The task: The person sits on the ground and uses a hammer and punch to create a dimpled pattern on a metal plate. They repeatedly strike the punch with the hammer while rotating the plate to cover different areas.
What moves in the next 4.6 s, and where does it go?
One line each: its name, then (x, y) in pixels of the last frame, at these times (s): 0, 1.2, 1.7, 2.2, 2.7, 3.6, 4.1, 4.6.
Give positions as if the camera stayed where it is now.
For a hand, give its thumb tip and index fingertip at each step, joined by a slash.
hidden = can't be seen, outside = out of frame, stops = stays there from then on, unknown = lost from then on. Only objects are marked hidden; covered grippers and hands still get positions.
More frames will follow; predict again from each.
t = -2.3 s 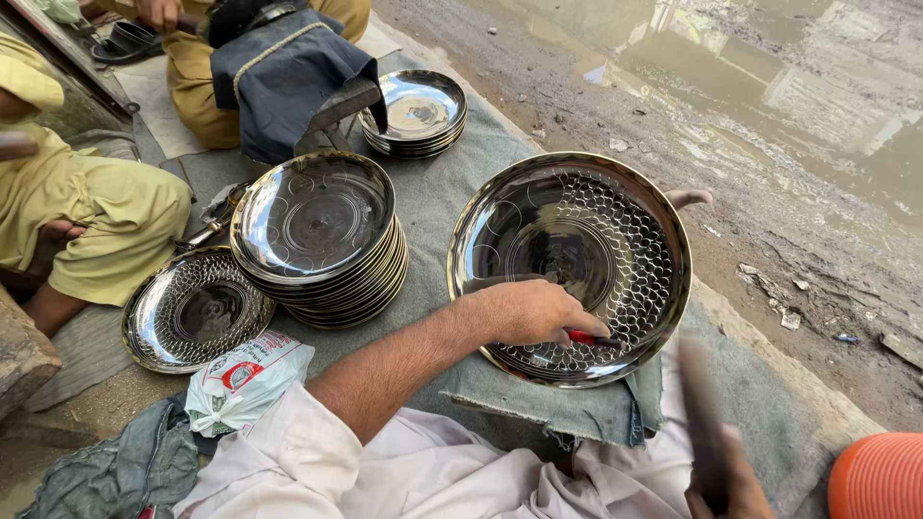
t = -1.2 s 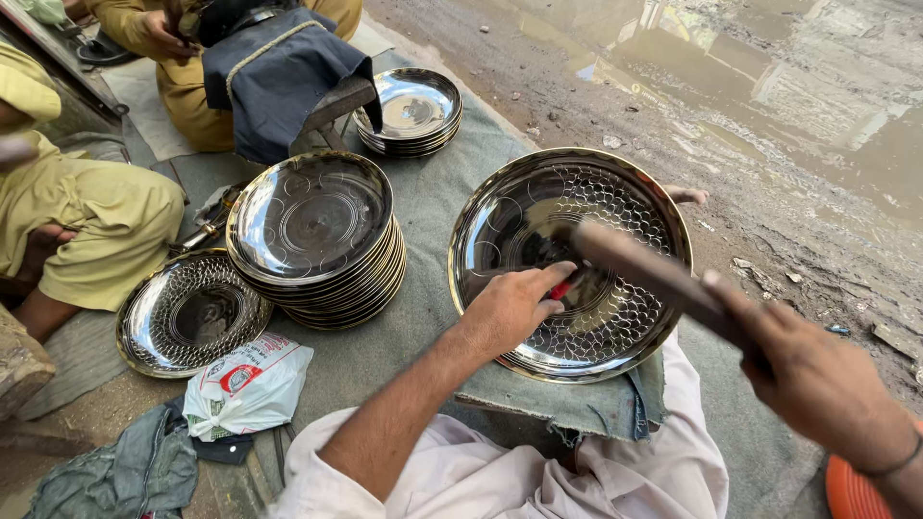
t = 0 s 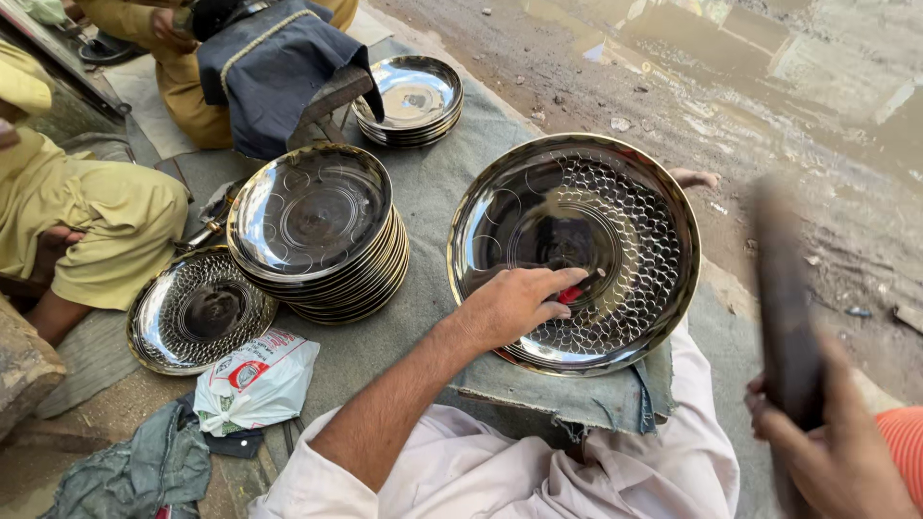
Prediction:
dark wooden mallet stick: (789, 339) (766, 357) (655, 262) (652, 249) (720, 387) (660, 248) (586, 198) (652, 228)
red-handled metal punch: (573, 293) (567, 288) (532, 278) (540, 284) (578, 324) (534, 280) (506, 292) (542, 285)
left hand: (571, 316)/(585, 269) (567, 309)/(580, 262) (546, 294)/(529, 253) (554, 303)/(537, 260) (567, 346)/(601, 317) (542, 303)/(530, 259) (523, 303)/(501, 284) (558, 305)/(545, 265)
right hand: (747, 404)/(798, 325) (723, 418)/(773, 342) (724, 305)/(671, 233) (738, 294)/(667, 234) (710, 465)/(723, 386) (693, 308)/(643, 210) (641, 239)/(576, 144) (708, 273)/(650, 201)

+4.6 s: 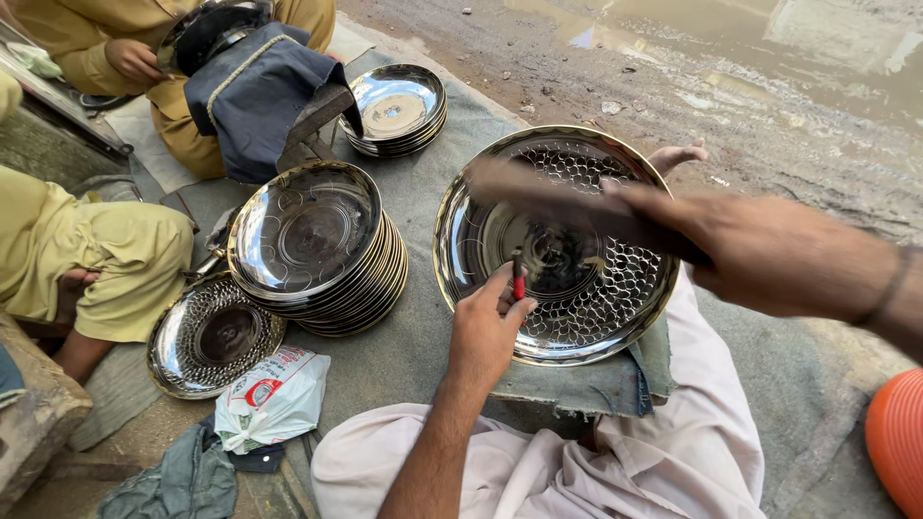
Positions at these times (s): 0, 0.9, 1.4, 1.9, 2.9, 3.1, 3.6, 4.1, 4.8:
dark wooden mallet stick: (613, 216) (686, 410) (654, 240) (654, 248) (753, 404) (760, 375) (674, 229) (759, 331) (759, 433)
red-handled metal punch: (519, 283) (560, 295) (513, 280) (507, 276) (608, 318) (567, 286) (549, 281) (600, 301) (619, 320)
partly dimpled shiny metal plate: (557, 247) (557, 247) (557, 247) (557, 247) (567, 240) (578, 235) (578, 235) (578, 235) (570, 236)
left hand: (536, 301)/(521, 263) (559, 310)/(581, 289) (526, 299)/(502, 264) (523, 288)/(507, 256) (595, 336)/(626, 304) (578, 305)/(567, 264) (568, 295)/(544, 263) (601, 327)/(612, 277) (609, 340)/(648, 305)
right hand: (674, 256)/(609, 189) (699, 455)/(711, 394) (674, 250)/(621, 202) (650, 295)/(685, 217) (739, 483)/(761, 400) (736, 444)/(777, 358) (726, 230)/(647, 187) (782, 418)/(764, 315) (758, 513)/(800, 440)

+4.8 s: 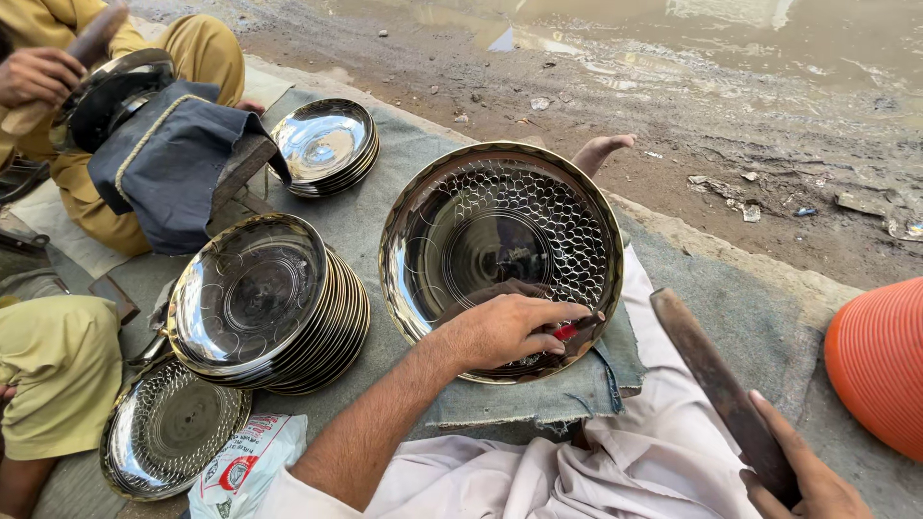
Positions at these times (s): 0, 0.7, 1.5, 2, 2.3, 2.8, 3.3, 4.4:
dark wooden mallet stick: (728, 401) (709, 334) (593, 219) (720, 347) (793, 375) (696, 335) (586, 221) (702, 360)
red-handled metal punch: (568, 330) (551, 322) (506, 304) (548, 310) (561, 326) (540, 318) (498, 312) (556, 319)
left hand: (563, 352)/(592, 310) (551, 343)/(563, 297) (525, 323)/(498, 284) (549, 333)/(558, 282) (555, 342)/(587, 304) (544, 336)/(554, 289) (519, 322)/(489, 291) (548, 337)/(575, 298)
right hand: (744, 479)/(765, 398) (733, 403)/(732, 313) (675, 268)/(606, 213) (753, 422)/(745, 331) (751, 436)/(809, 362) (728, 404)/(728, 310) (674, 254)/(588, 189) (758, 436)/(765, 345)

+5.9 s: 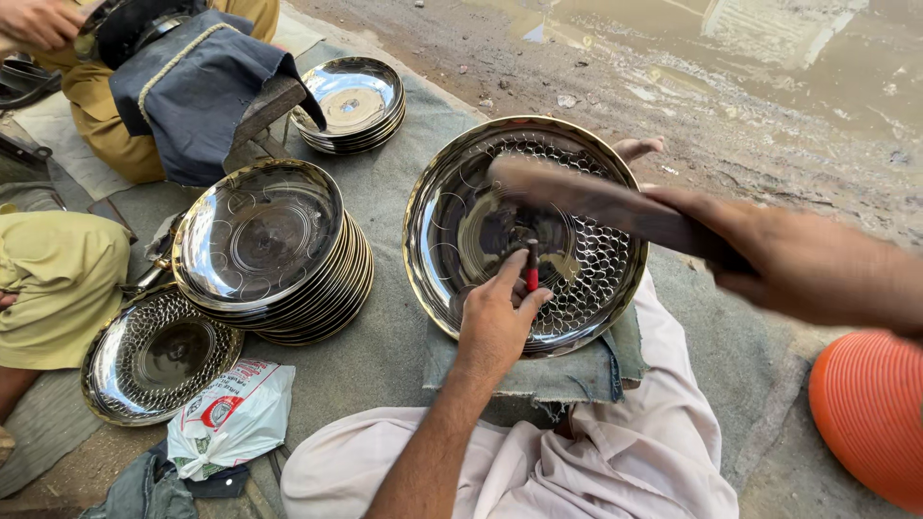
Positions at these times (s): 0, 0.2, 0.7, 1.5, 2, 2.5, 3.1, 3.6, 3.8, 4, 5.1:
dark wooden mallet stick: (642, 216) (710, 268) (728, 352) (615, 210) (614, 204) (600, 204) (766, 291) (667, 240) (610, 194) (608, 210) (701, 219)
red-handled metal punch: (532, 275) (525, 255) (575, 300) (502, 280) (496, 287) (505, 276) (559, 276) (529, 269) (498, 273) (495, 274) (487, 260)
left hand: (550, 293)/(527, 252) (542, 273)/(530, 235) (559, 315)/(592, 289) (519, 289)/(493, 267) (518, 293)/(490, 273) (525, 282)/(503, 260) (558, 295)/(573, 250) (539, 285)/(525, 243) (518, 284)/(492, 259) (518, 279)/(491, 269) (503, 276)/(486, 238)
right hand: (727, 274)/(661, 200) (763, 340)/(730, 248) (724, 410)/(735, 338) (661, 213)/(590, 191) (646, 207)/(572, 194) (644, 203)/(571, 190) (742, 367)/(765, 288) (730, 278)/(679, 210) (676, 218)/(606, 181) (639, 205)/(553, 182) (657, 275)/(696, 227)

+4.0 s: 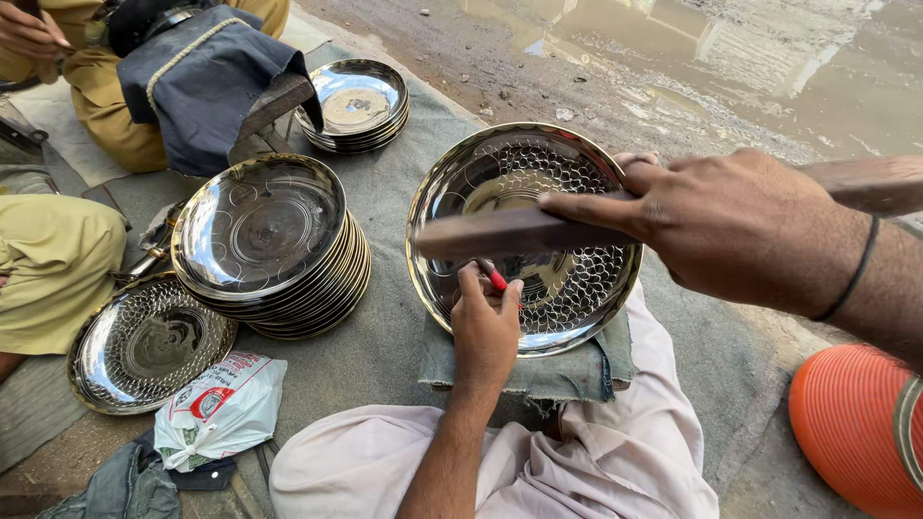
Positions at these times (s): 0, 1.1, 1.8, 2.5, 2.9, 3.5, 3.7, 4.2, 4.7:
dark wooden mallet stick: (613, 218) (697, 232) (727, 370) (693, 342) (704, 359) (689, 269) (651, 222) (640, 220) (707, 241)
red-handled metal punch: (496, 278) (490, 264) (558, 283) (546, 285) (573, 265) (564, 264) (534, 262) (544, 266) (566, 263)
left hand: (519, 285)/(492, 273) (505, 280)/(490, 243) (549, 301)/(582, 264) (541, 304)/(565, 261) (576, 283)/(592, 236) (566, 278)/(574, 230) (545, 272)/(530, 238) (555, 278)/(546, 242) (573, 281)/(576, 230)
right hand: (642, 214)/(560, 189) (654, 284)/(691, 241) (693, 423)/(730, 375) (670, 406)/(704, 327) (691, 428)/(722, 364) (734, 335)/(724, 246) (716, 262)/(661, 199) (723, 253)/(654, 205) (740, 318)/(720, 221)

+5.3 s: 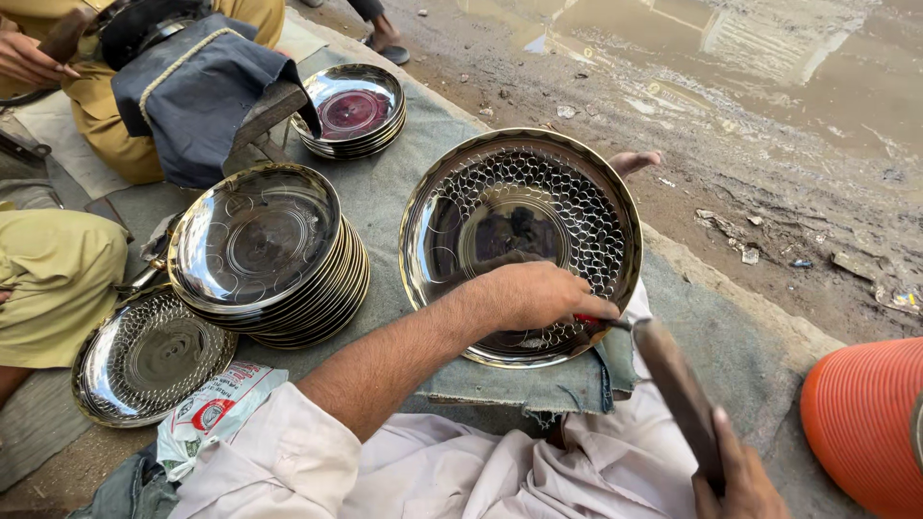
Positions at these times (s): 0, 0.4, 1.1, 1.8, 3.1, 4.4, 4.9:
dark wooden mallet stick: (689, 411) (697, 328) (574, 187) (673, 237) (661, 221) (714, 325) (702, 339)
red-handled metal punch: (591, 319) (569, 281) (509, 270) (550, 268) (532, 264) (569, 287) (565, 295)
left hand: (574, 318)/(620, 315) (567, 300)/(588, 260) (528, 281)/(503, 252) (557, 286)/(556, 236) (542, 282)/(525, 240) (563, 310)/(586, 263) (558, 314)/(580, 274)
right hand: (697, 468)/(749, 414) (734, 399)/(754, 320) (657, 228)/(596, 191) (747, 296)/(706, 215) (737, 296)/(703, 216) (741, 417)/(747, 315) (721, 414)/(741, 336)

